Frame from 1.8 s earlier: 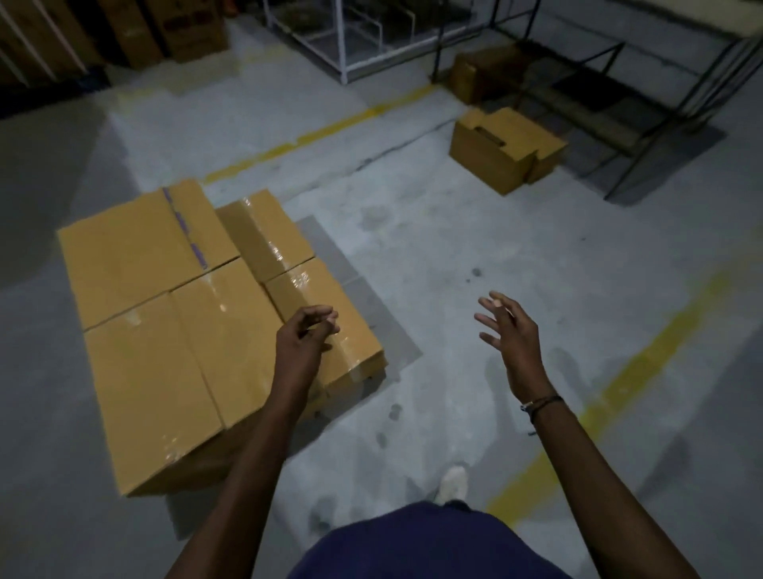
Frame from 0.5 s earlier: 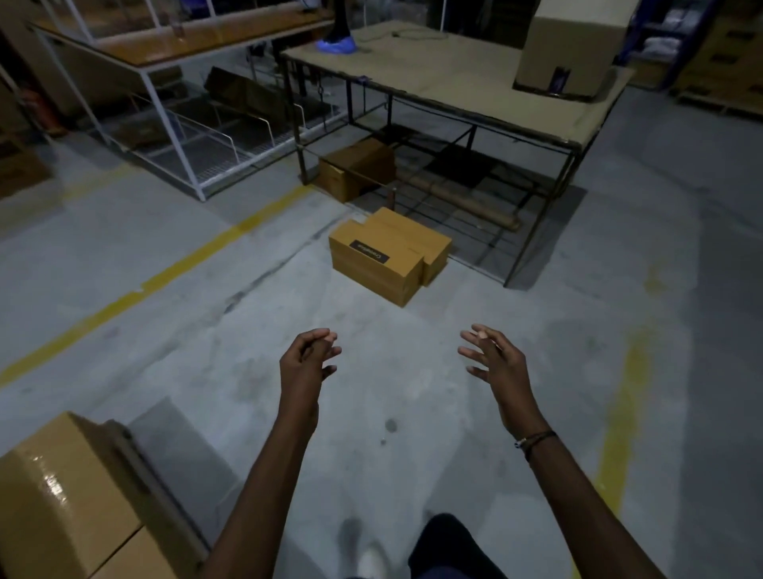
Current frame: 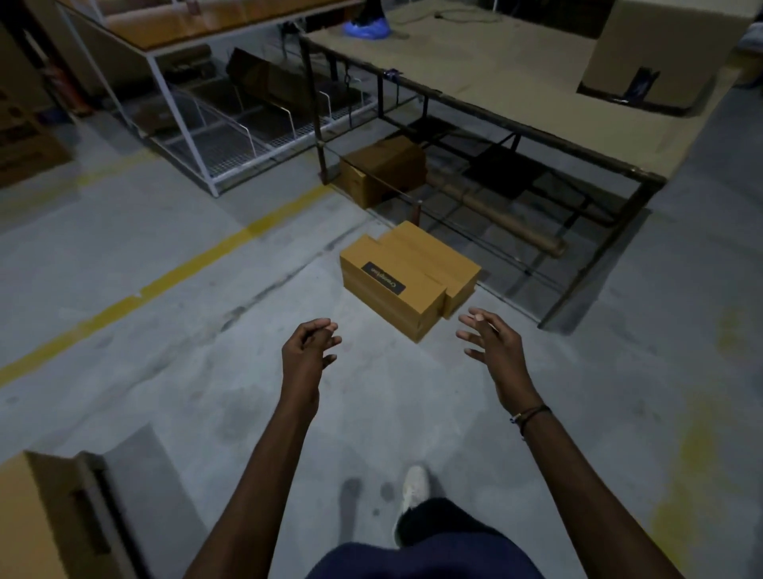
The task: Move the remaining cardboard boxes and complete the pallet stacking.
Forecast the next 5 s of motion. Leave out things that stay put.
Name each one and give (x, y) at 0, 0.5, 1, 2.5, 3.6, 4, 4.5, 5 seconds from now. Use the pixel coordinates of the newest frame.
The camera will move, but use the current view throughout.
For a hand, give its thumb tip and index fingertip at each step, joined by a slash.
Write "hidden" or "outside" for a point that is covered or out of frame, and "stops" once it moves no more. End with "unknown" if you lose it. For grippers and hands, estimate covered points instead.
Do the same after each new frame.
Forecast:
brown Crompton cardboard box with dark seam: (391, 286) (391, 286) (391, 286) (385, 287) (366, 303) (366, 307) (370, 300) (367, 267)
left hand: (328, 329)/(332, 325) (362, 243)/(364, 243) (382, 209)/(382, 213) (390, 277)/(377, 286) (374, 293)/(351, 302) (365, 298)/(346, 306) (363, 293)/(347, 297) (358, 253)/(335, 262)
right hand: (477, 316)/(467, 312) (465, 206)/(458, 210) (446, 176)/(442, 181) (406, 266)/(402, 265) (388, 286)/(391, 282) (382, 288)/(386, 285) (383, 278)/(383, 274) (376, 223)/(368, 216)

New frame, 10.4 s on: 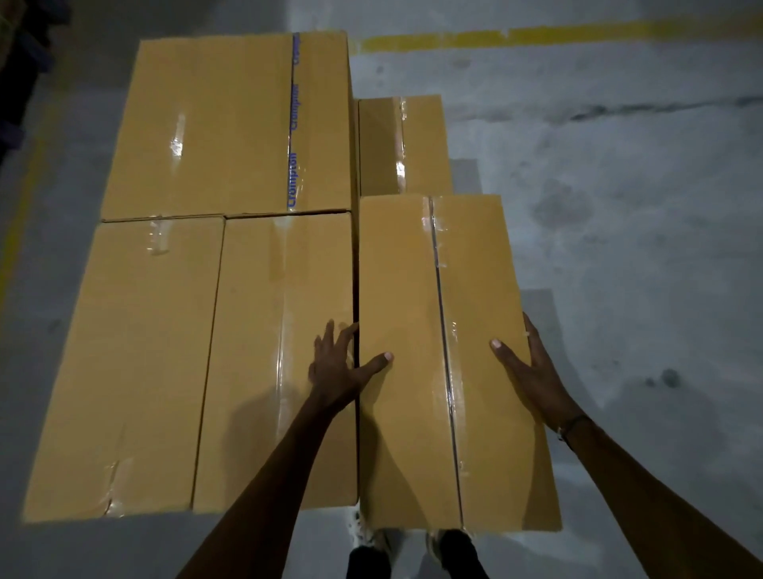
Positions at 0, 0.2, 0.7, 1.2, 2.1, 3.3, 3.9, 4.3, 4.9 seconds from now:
brown Crompton cardboard box with dark seam: (446, 352) (438, 354) (441, 347) (438, 336) (422, 288) (417, 284) (407, 291) stops
left hand: (392, 356)/(357, 323) (381, 360)/(350, 328) (375, 366)/(350, 335) (365, 387)/(359, 360) (360, 503)/(358, 453) (354, 508)/(360, 456) outside outside outside
right hand: (496, 342)/(514, 309) (478, 342)/(497, 313) (471, 343)/(489, 314) (479, 382)/(493, 356) (495, 467)/(505, 434) (494, 463)/(508, 434) outside unknown

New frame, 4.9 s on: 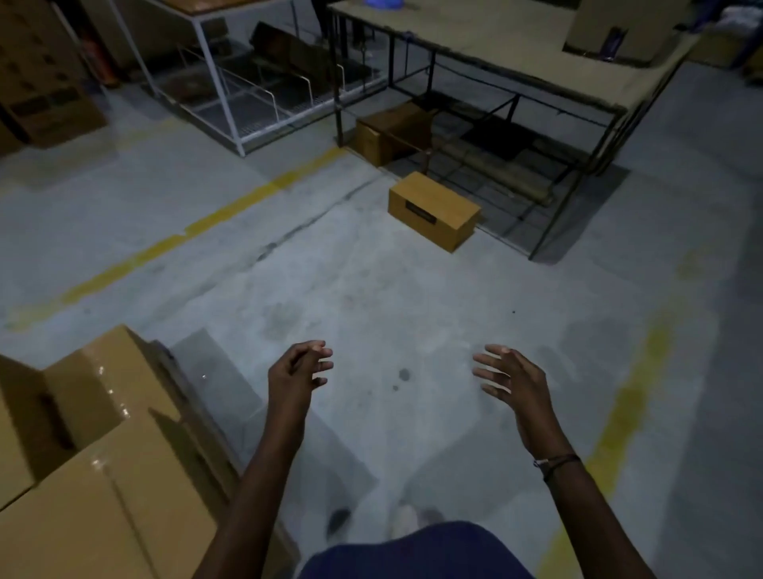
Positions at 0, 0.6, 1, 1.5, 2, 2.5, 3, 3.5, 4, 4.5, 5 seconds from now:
brown Crompton cardboard box with clear tape: (434, 210) (434, 210) (434, 210) (434, 210) (434, 210) (434, 210) (434, 210) (432, 206) (427, 190) (409, 136) (404, 115)
left hand: (316, 352)/(324, 348) (387, 200)/(392, 203) (422, 145)/(428, 148) (447, 123)/(448, 126) (445, 122)/(440, 133) (441, 135)/(436, 148) (429, 186)/(419, 197) (427, 203)/(415, 212) (420, 185)/(408, 192) (405, 123)/(386, 135) (409, 98)/(387, 117)
right hand: (499, 353)/(484, 351) (513, 202)/(501, 207) (526, 162)/(516, 165) (522, 107)/(516, 110) (490, 102)/(485, 107) (467, 121)/(466, 126) (449, 173)/(450, 176) (444, 192)/(445, 191) (436, 172)/(433, 175) (415, 105)/(405, 110) (403, 75)/(386, 79)

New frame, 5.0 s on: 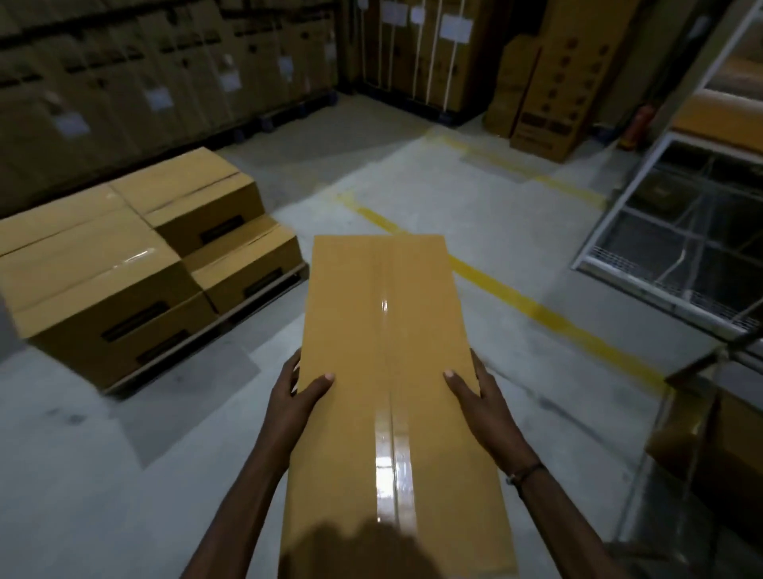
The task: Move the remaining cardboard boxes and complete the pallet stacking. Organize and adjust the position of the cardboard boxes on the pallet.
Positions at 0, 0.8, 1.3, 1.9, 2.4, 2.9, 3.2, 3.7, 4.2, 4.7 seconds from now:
brown Crompton cardboard box with clear tape: (389, 394) (333, 217) (292, 157) (249, 112) (258, 98) (245, 110) (237, 109) (231, 111) (236, 155) (234, 188)
left hand: (330, 373)/(308, 345) (291, 215)/(263, 215) (259, 160)/(232, 169) (222, 124)/(198, 133) (244, 110)/(228, 119) (241, 127)/(230, 137) (237, 126)/(228, 136) (241, 130)/(235, 141) (243, 174)/(241, 189) (241, 207)/(238, 219)
right hand: (449, 367)/(459, 343) (367, 186)/(370, 177) (312, 132)/(310, 128) (256, 90)/(250, 89) (248, 77)/(235, 80) (225, 99)/(210, 104) (215, 103)/(201, 109) (214, 109)/(202, 117) (222, 160)/(216, 166) (216, 191)/(209, 196)

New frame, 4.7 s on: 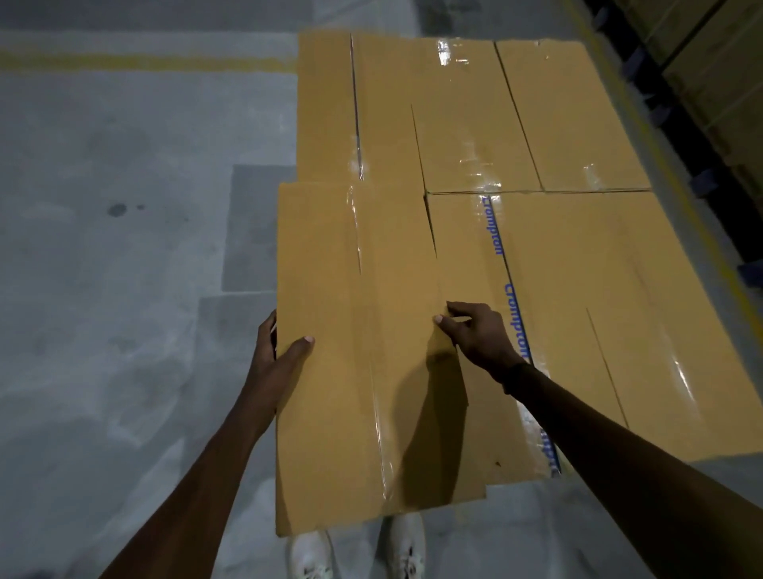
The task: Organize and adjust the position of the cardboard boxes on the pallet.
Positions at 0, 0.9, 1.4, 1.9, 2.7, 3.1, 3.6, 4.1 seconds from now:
left hand: (309, 334)/(281, 308) (319, 336)/(294, 313) (322, 364)/(296, 342) (319, 468)/(293, 440) (317, 493)/(283, 462) outside unknown
right hand: (438, 318)/(450, 306) (434, 327)/(446, 313) (445, 359)/(458, 329) (468, 487)/(475, 432) (476, 498)/(487, 436) outside unknown

